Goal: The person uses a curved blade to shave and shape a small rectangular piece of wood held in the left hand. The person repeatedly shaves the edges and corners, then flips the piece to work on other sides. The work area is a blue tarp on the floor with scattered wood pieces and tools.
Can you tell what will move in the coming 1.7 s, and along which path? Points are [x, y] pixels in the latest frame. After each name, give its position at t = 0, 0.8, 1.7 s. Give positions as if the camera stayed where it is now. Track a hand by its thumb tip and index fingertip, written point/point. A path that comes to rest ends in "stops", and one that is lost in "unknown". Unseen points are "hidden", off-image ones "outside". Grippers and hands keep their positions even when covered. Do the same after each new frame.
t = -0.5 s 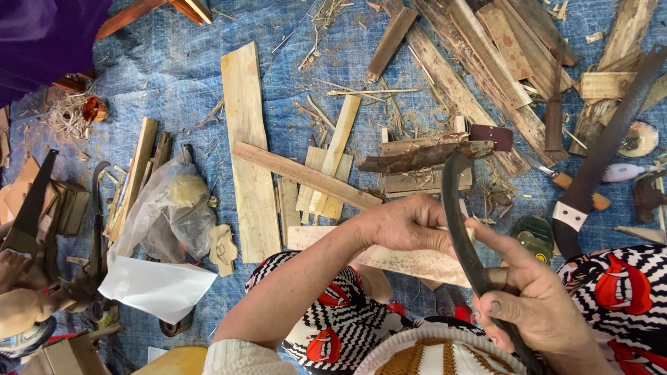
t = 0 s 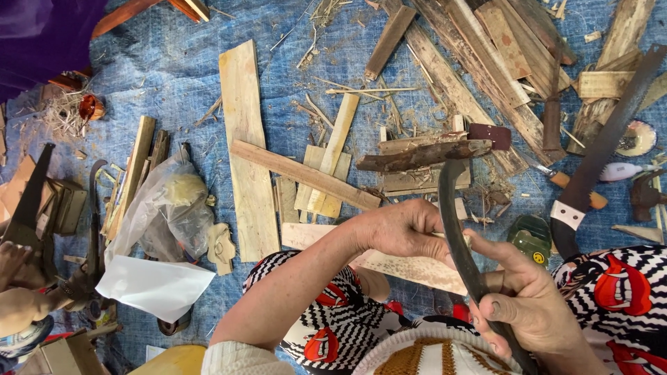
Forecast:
small pale wood piece: [442, 235] [442, 257] [450, 249]
left hand: [453, 259]/[458, 266] [458, 283]/[470, 278] [464, 276]/[483, 266]
right hand: [484, 303]/[468, 234] [488, 323]/[476, 258] [496, 316]/[484, 248]

